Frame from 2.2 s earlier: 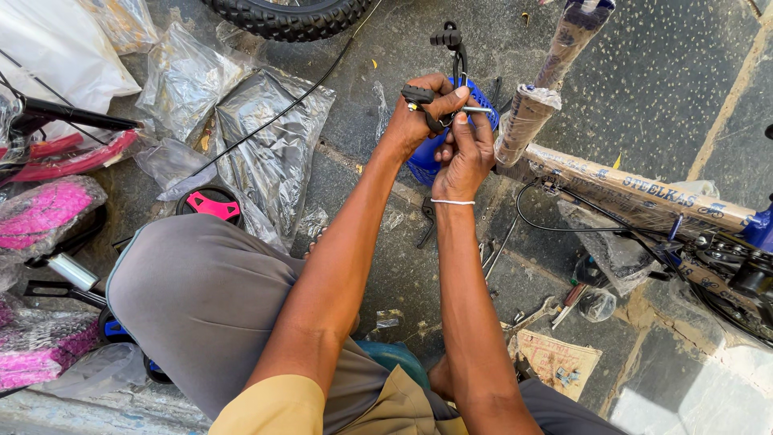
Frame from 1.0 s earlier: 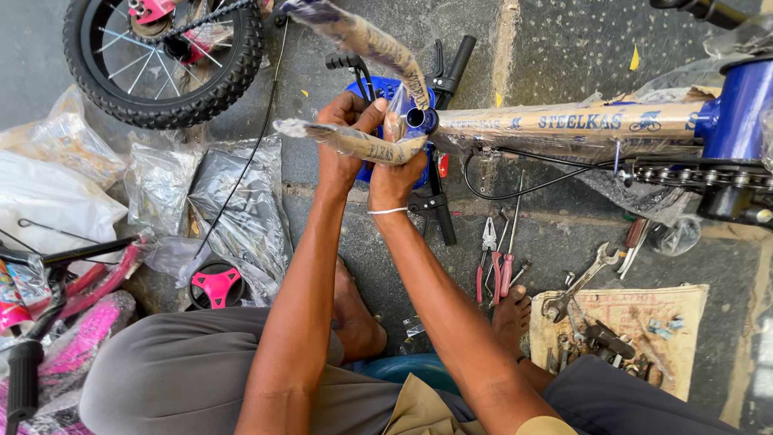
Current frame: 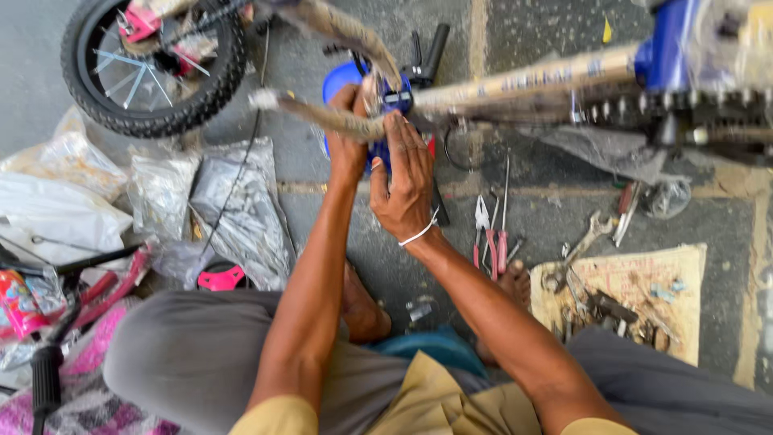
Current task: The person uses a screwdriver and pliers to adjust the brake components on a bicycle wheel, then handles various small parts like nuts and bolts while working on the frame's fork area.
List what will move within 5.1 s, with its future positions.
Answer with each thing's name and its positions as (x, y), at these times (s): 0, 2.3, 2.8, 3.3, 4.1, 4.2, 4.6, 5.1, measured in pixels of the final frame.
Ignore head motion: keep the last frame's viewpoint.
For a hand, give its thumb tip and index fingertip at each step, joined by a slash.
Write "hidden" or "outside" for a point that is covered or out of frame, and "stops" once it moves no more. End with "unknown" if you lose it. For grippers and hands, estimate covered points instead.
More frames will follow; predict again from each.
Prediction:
blue paper-wrapped bicycle frame with fork: (550, 82) hidden (493, 28) (396, 42) stops
right hand: (383, 164)/(391, 129) (463, 229)/(467, 226) (462, 265)/(456, 262) (489, 223)/(498, 215) (387, 218)/(402, 198) (386, 213)/(402, 192) (386, 205)/(403, 180) (367, 194)/(394, 151)

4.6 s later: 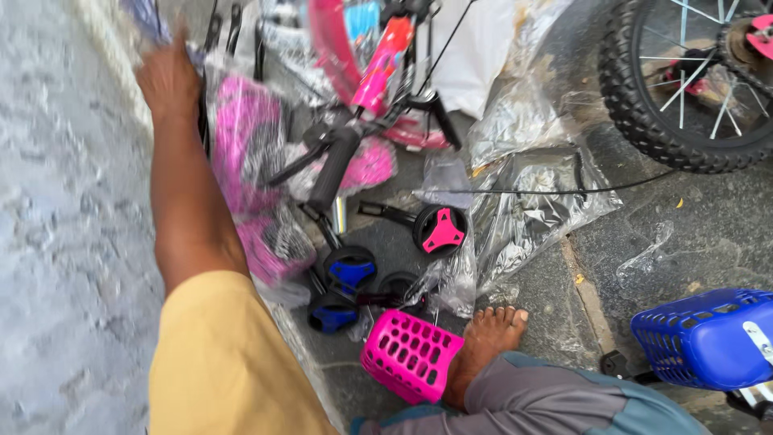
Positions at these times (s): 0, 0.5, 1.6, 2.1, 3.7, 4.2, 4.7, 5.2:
blue plastic-wrapped mudguard with wire stay: (147, 19) outside hidden outside outside outside outside outside
left hand: (184, 51)/(183, 36) outside outside outside/(757, 371) outside outside outside outside
right hand: (568, 386)/(597, 392) outside unknown

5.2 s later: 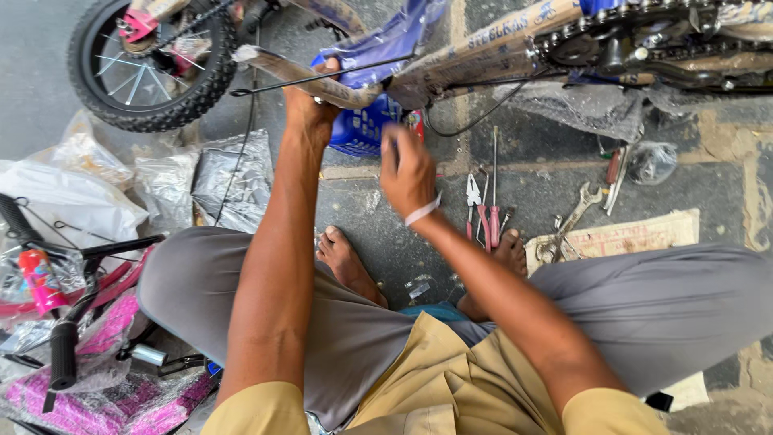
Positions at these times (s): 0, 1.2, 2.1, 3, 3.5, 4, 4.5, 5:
black brake caliper: hidden (288, 218) hidden (313, 36) hidden hidden hidden hidden
blue plastic-wrapped mudguard with wire stay: (386, 46) (392, 234) (373, 60) (374, 49) (376, 53) (373, 57) (380, 53) (382, 61)
left hand: (328, 57)/(326, 57) (324, 235)/(321, 238) (325, 74)/(328, 73) (322, 71)/(318, 71) (321, 76)/(314, 73) (319, 72)/(314, 71) (324, 78)/(320, 76) (324, 67)/(323, 66)
right hand: (388, 137)/(389, 128) (502, 76)/(516, 64) (393, 107)/(392, 100) (379, 76)/(382, 80) (384, 84)/(382, 79) (392, 103)/(388, 77) (394, 68)/(425, 8) (403, 55)/(405, 67)

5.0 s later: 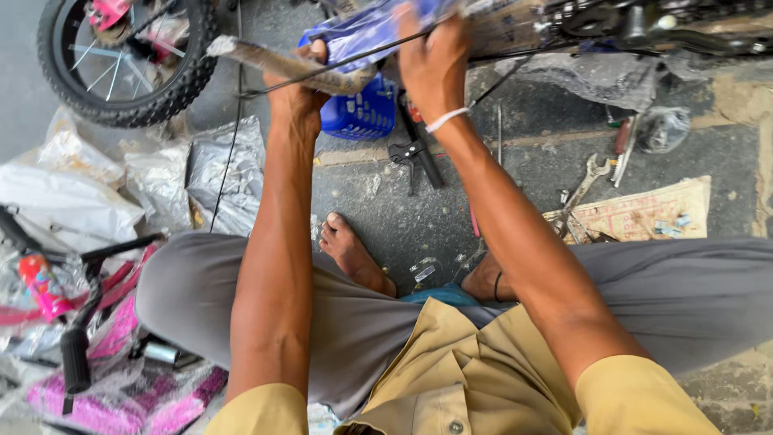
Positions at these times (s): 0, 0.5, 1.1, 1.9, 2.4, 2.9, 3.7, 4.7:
blue plastic-wrapped mudguard with wire stay: (377, 29) (362, 30) (362, 30) (363, 31) (369, 29) (363, 48) (297, 59) (337, 63)
pink-handled screwdriver: (500, 139) (500, 139) (500, 139) (500, 139) (500, 139) (500, 139) (500, 139) (505, 166)
left hand: (315, 42)/(314, 42) (309, 45)/(306, 39) (290, 36)/(294, 31) (283, 25)/outside (271, 14)/outside (269, 27)/(286, 8) (189, 30)/(216, 29) (237, 4)/(261, 17)
right hand: (400, 19)/(404, 33) (384, 71)/(378, 65) (385, 64)/(379, 64) (378, 60)/(379, 64) (381, 69)/(384, 78) (376, 73)/(384, 68) (493, 218)/(499, 210) (475, 201)/(481, 195)

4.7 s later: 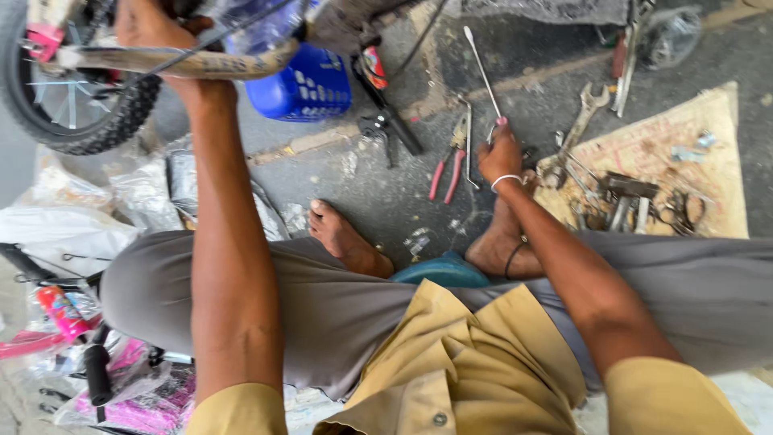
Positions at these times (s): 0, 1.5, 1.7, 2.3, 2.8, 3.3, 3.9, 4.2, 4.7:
blue plastic-wrapped mudguard with wire stay: (263, 22) (269, 7) stops
small steel spanner: hidden hidden (350, 53) (302, 38) (322, 45) (329, 43) (323, 41) (326, 38) (303, 36)
right hand: (478, 140)/(484, 132) (365, 134)/(366, 129) (369, 85)/(357, 84) (306, 53)/(290, 55) (340, 63)/(332, 54) (344, 55)/(333, 45) (331, 52)/(317, 49) (340, 51)/(330, 42) (309, 44)/(292, 43)

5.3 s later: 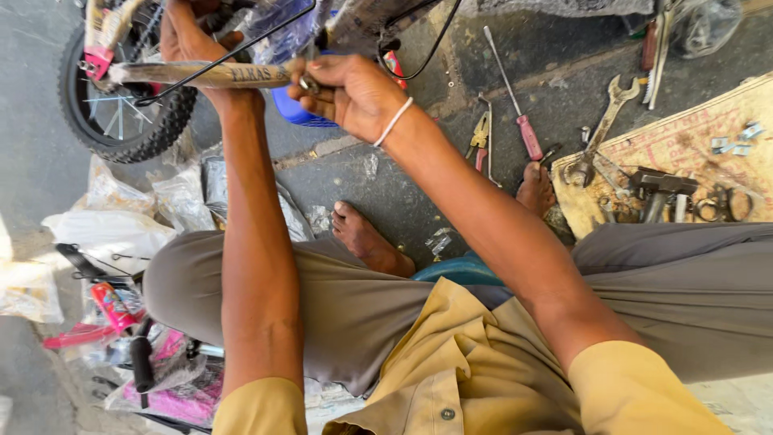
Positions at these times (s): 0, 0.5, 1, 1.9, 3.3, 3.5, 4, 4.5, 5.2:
small steel spanner: (313, 56) (313, 67) (343, 56) (328, 68) (340, 65) (314, 64) (329, 69) (337, 69) (339, 66)
left hand: (167, 2)/(202, 1) (164, 4)/outside (165, 3)/outside outside (167, 5)/(203, 9) (172, 4)/(204, 18) (168, 11)/(194, 1) (181, 12)/outside (172, 12)/(199, 3)
right hand: (320, 75)/(305, 77) (326, 74)/(310, 75) (356, 73)/(344, 67) (332, 83)/(318, 82) (351, 83)/(341, 75) (320, 71)/(302, 76) (338, 82)/(326, 81) (353, 82)/(342, 79) (350, 77)/(339, 74)

